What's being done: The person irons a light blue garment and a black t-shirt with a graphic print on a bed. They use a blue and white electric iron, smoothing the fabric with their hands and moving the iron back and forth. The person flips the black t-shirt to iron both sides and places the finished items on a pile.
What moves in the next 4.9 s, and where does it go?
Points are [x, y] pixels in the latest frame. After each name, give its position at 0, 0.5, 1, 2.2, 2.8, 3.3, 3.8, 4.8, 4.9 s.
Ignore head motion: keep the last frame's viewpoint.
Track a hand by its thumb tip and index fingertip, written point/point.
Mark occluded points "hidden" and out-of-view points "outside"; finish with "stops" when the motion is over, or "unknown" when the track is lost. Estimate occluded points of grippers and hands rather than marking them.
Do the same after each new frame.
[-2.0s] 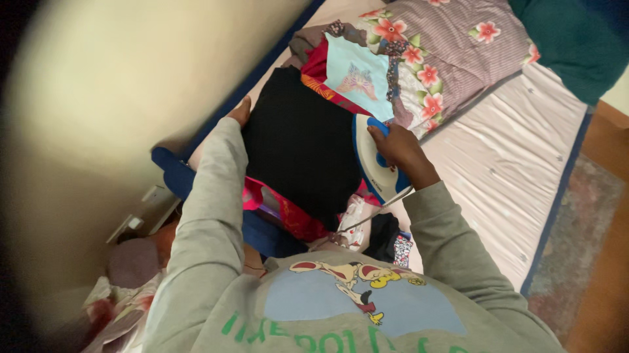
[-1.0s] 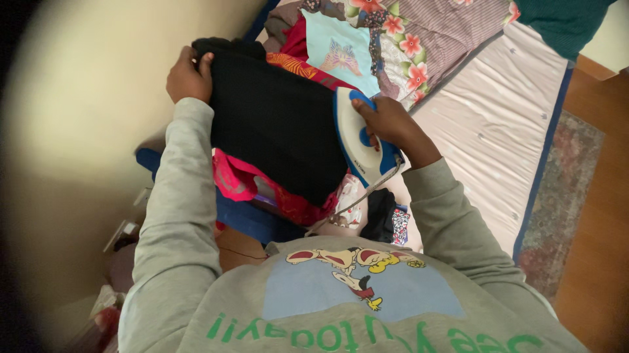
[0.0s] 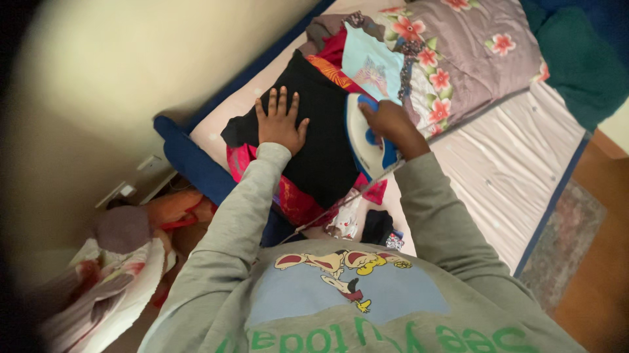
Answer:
blue and white electric iron: [371, 137] [309, 147] [281, 159] [348, 133] [334, 113] [354, 156] [365, 147] [338, 139] [338, 139]
left hand: [307, 120]/[296, 93] [257, 134]/[237, 143] [261, 132]/[263, 131] [301, 159]/[285, 147] [298, 165]/[242, 152] [308, 120]/[294, 95] [309, 120]/[294, 93] [305, 73]/[306, 63] [310, 78]/[309, 69]
right hand: [361, 104]/[375, 125] [294, 117]/[308, 108] [265, 133]/[267, 115] [337, 102]/[345, 96] [323, 81]/[334, 71] [354, 125]/[355, 109] [367, 116]/[368, 101] [368, 107]/[372, 108] [366, 113]/[370, 110]

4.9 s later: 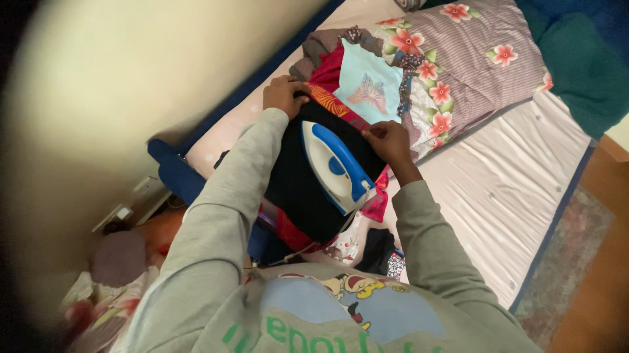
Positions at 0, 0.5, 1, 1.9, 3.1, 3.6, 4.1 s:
blue and white electric iron: [336, 168] [336, 168] [326, 171] [351, 174] [315, 156] [323, 201] [343, 171]
black t-shirt with graphic print: [300, 165] [300, 165] [296, 170] [301, 171] [286, 167] stops
left hand: [306, 100]/[305, 91] [305, 94]/[300, 92] [308, 94]/[303, 91] [309, 96]/[304, 93] [285, 146]/[274, 120] stops
right hand: [363, 134]/[367, 130] [358, 137]/[366, 137] [323, 149]/[339, 131] [351, 152]/[359, 126] [309, 126]/[316, 104] [319, 173]/[324, 149] [341, 140]/[348, 121]

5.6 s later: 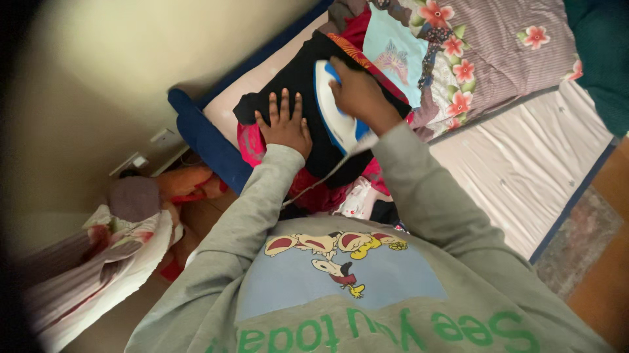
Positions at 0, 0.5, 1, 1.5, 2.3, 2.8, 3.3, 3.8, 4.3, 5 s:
blue and white electric iron: [339, 108] [357, 154] [378, 148] [394, 131] [429, 116] [427, 104] [475, 79] [473, 146] [426, 146] [362, 105]
black t-shirt with graphic print: [313, 108] [313, 108] [313, 108] [313, 108] [328, 106] [326, 104] [341, 101] [341, 139] [324, 117] [325, 127]
left hand: [304, 121]/[297, 94] [301, 122]/[294, 95] [302, 120]/[295, 92] [304, 122]/[292, 94] [314, 154]/[304, 141] [318, 153]/[315, 147] [346, 129]/[329, 141] [357, 219]/[344, 219] [265, 122]/[241, 117] [325, 100]/[313, 72]
right hand: [331, 82]/[333, 57] [354, 133]/[358, 106] [375, 123]/[383, 98] [395, 107]/[410, 86] [411, 105]/[415, 108] [407, 105]/[415, 108] [454, 88]/[462, 87] [460, 146]/[468, 152] [421, 140]/[432, 157] [342, 77]/[361, 75]

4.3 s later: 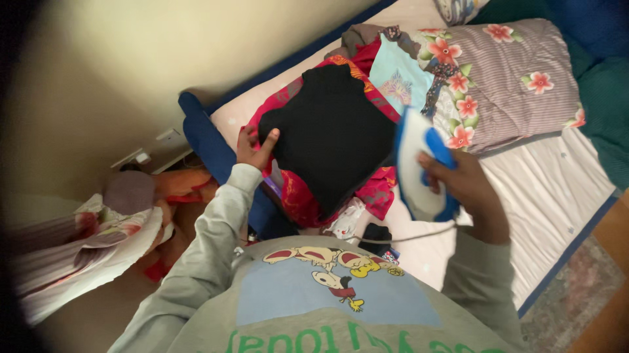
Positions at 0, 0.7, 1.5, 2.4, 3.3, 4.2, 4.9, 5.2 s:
blue and white electric iron: [425, 167] [368, 125] [376, 128] [356, 128] [357, 137] [343, 153] [321, 145] [331, 155]
left hand: [275, 132]/[253, 125] [334, 117]/[325, 91] [332, 119]/[320, 90] [314, 113]/[298, 92] [303, 119]/[298, 92] [291, 113]/[280, 89] [272, 137]/[274, 141] [269, 137]/[262, 147]
right hand: [421, 160]/[430, 178] [352, 97]/[370, 98] [369, 97]/[387, 108] [340, 99]/[362, 107] [343, 106]/[365, 124] [323, 129]/[347, 135] [300, 128]/[331, 132] [310, 143]/[340, 144]

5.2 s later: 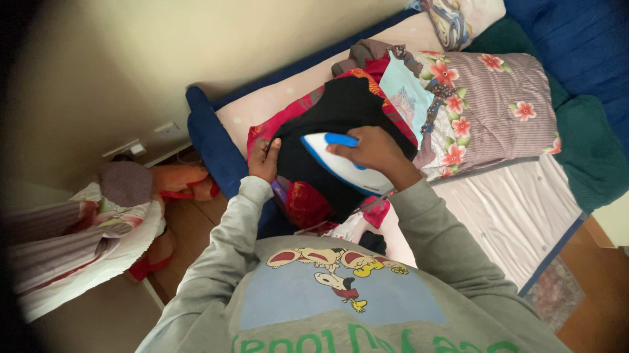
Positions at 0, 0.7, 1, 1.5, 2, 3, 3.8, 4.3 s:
blue and white electric iron: [347, 163] [369, 159] [365, 137] [366, 136] [390, 162] [405, 189] [419, 192] [409, 143]
black t-shirt with graphic print: [336, 145] [335, 145] [335, 145] [335, 145] [335, 145] [335, 145] [335, 152] [305, 129]
left hand: [277, 141]/[269, 150] [328, 139]/[328, 119] [334, 149]/[335, 125] [332, 147]/[334, 123] [331, 146]/[332, 122] [330, 145]/[332, 122] [327, 104]/[314, 95] [277, 66]/[271, 68]
right hand: [328, 150]/[356, 153] [357, 129]/[376, 139] [357, 109]/[374, 120] [356, 104]/[375, 115] [383, 136]/[398, 155] [405, 163]/[411, 187] [428, 178]/[423, 194] [404, 148]/[404, 148]

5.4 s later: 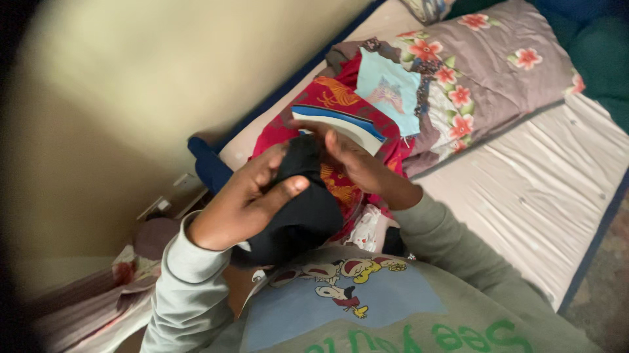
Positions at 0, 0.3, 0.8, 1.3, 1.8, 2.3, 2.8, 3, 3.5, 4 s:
black t-shirt with graphic print: [295, 211] [343, 193] [463, 118] [451, 6] [381, 98] [381, 98] [381, 98] [381, 98] hidden hidden
left hand: [302, 186]/[306, 168] [317, 194]/[304, 177] [392, 34]/[382, 24] [345, 103]/[345, 97] [329, 94]/[331, 85] [263, 186]/[264, 172] [179, 209]/[181, 200] [160, 222]/[166, 212] [170, 228]/[179, 217] [185, 252]/[198, 239]
right hand: [325, 147]/[304, 138] [406, 165]/[412, 160] [598, 61]/[611, 49] unknown

